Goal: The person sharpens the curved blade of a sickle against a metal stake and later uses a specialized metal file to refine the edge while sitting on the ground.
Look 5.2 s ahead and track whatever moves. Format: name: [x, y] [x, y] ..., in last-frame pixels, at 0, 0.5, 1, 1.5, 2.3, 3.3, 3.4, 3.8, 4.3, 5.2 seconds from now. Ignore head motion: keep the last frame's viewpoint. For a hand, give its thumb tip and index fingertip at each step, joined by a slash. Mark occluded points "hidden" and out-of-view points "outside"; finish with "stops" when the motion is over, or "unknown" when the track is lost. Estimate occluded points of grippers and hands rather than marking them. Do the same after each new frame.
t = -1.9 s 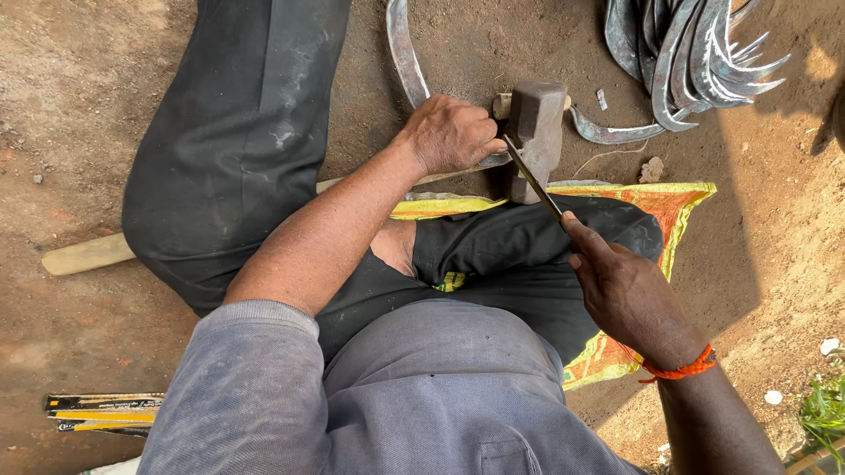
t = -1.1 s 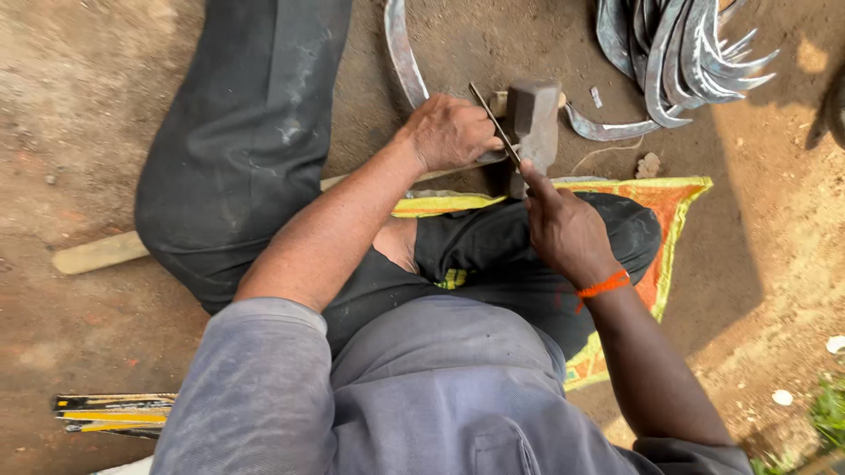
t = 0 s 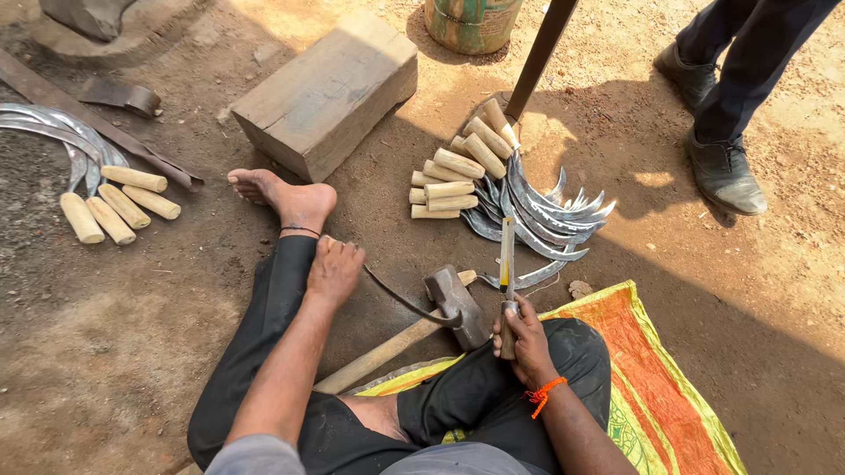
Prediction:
curved sickle with wooden handle: [388, 292] [393, 322] [347, 371] [343, 372] [342, 367] [345, 376] [349, 372] [358, 365] [341, 398] [462, 281]
metal file with wooden handle: [508, 286] [496, 287] [454, 294] [419, 304] [406, 315] [403, 324] [381, 359] [381, 405] [387, 323] [404, 356]
left hand: [355, 266]/[356, 258] [374, 365]/[358, 343] [365, 468]/[346, 423] [368, 467]/[349, 427] [362, 462]/[347, 418] [363, 460]/[353, 419] [362, 458]/[352, 417] [362, 458]/[351, 416] [287, 435]/[310, 425] outside/[385, 444]
right hand: [514, 312]/[511, 292] [500, 294]/[493, 298] [464, 303]/[460, 272] [434, 313]/[426, 286] [426, 318]/[416, 297] [421, 342]/[405, 325] [413, 366]/[391, 346] [410, 381]/[381, 358] [420, 335]/[396, 320] [495, 363]/[485, 326]

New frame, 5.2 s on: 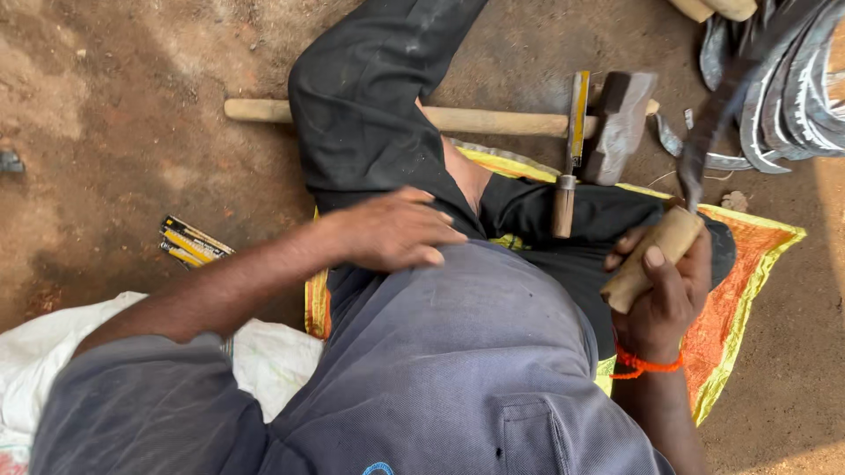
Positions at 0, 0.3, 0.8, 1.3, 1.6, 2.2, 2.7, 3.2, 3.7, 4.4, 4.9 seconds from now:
curved sickle with wooden handle: [706, 129] [627, 158] [621, 169] [725, 57] outside outside [592, 206] [572, 213] [572, 214] [557, 145] [567, 151]
left hand: [432, 256]/[448, 232] [385, 100]/[374, 57] [428, 109]/[421, 64] [742, 35]/outside outside outside [551, 259]/[572, 195] [541, 268]/[556, 213] [541, 260]/[560, 203] [547, 162]/[561, 139] [559, 172]/[568, 151]
right hand: [652, 244]/[666, 202] [600, 263]/[605, 238] [589, 261]/[589, 243] [644, 261]/[634, 205] [681, 251]/[664, 202] [675, 255]/[691, 196] [676, 294]/[697, 285] [654, 299]/[679, 287] [646, 299]/[674, 284] [613, 299]/[623, 251] [614, 301]/[627, 254]

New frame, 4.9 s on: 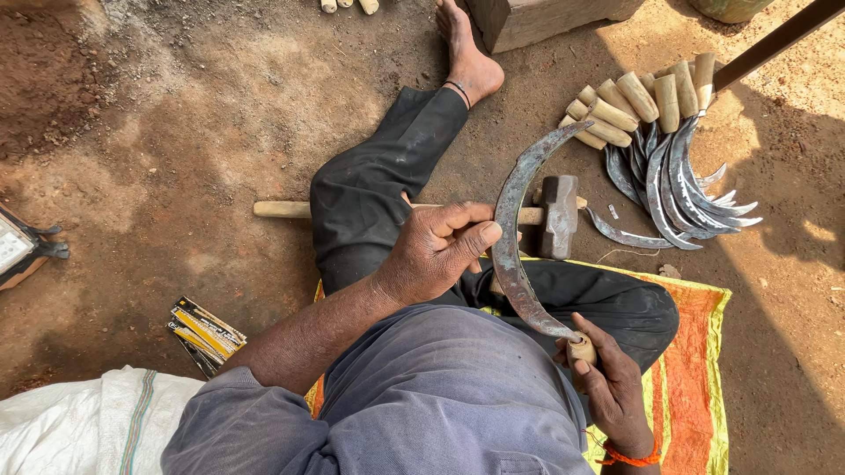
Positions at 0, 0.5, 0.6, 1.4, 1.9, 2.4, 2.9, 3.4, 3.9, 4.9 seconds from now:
curved sickle with wooden handle: [506, 235] [511, 225] [514, 220] [551, 256] [490, 238] [486, 234] [471, 220] stops
metal file with wooden handle: hidden hidden hidden [506, 291] [589, 264] [548, 227] [544, 229] [536, 221] [519, 208] [546, 237]
left hand: [494, 234]/[500, 226] [497, 218]/[507, 212] [500, 211]/[512, 204] [562, 227]/[546, 248] [522, 244]/[495, 245] [515, 234]/[498, 232] [524, 246]/[505, 242] stops
right hand: [577, 358]/[577, 318] [586, 355]/[585, 313] [588, 354]/[586, 311] [493, 301]/[521, 284] [580, 315]/[594, 298] [573, 289]/[586, 257] [580, 280]/[574, 259] [567, 273]/[559, 251] [551, 265]/[547, 241] [575, 293]/[568, 266]

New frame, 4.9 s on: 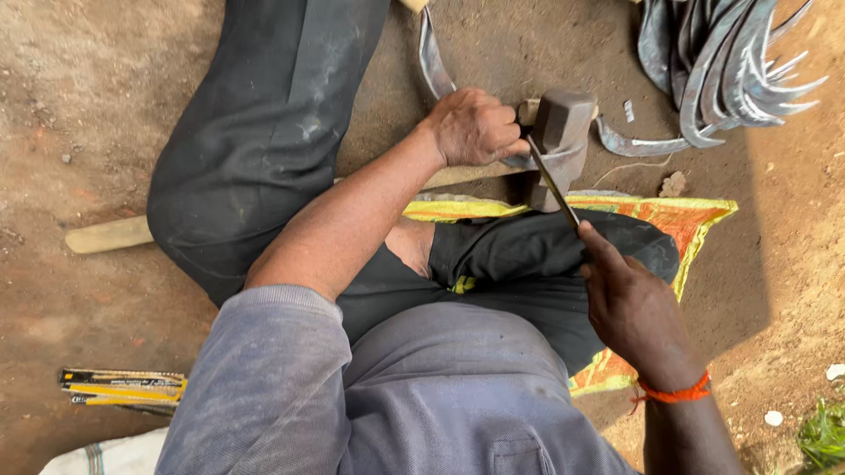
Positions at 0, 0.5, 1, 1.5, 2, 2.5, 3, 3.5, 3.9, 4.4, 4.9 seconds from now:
metal file with wooden handle: [568, 210] [532, 158] [536, 160] [555, 206] [548, 186] [531, 157] [554, 203] [553, 200] [542, 176] [563, 217] [543, 183]
right hand: [580, 261]/[578, 216] [555, 223]/[554, 183] [557, 220]/[557, 179] [566, 248]/[567, 205] [560, 239]/[561, 195] [553, 224]/[555, 183] [565, 250]/[568, 207] [562, 250]/[562, 211] [568, 248]/[568, 209] [570, 264]/[571, 217] [554, 239]/[555, 196]

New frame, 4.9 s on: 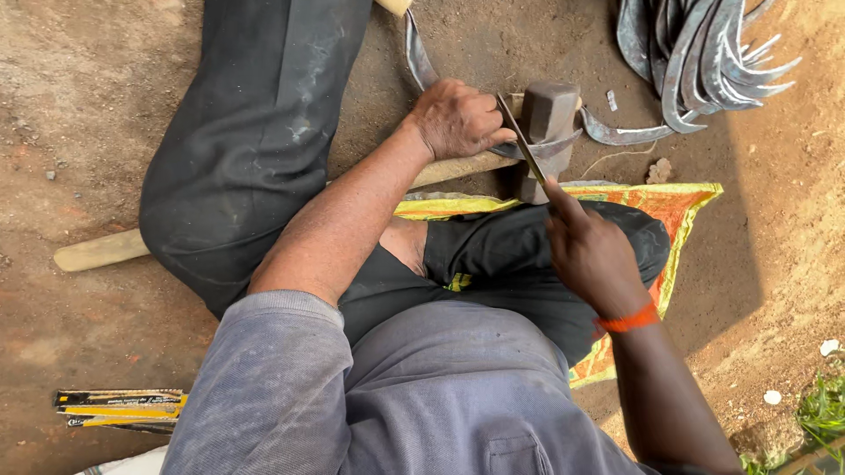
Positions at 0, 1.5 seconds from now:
right hand: [550, 227]/[550, 184] [560, 254]/[563, 214]

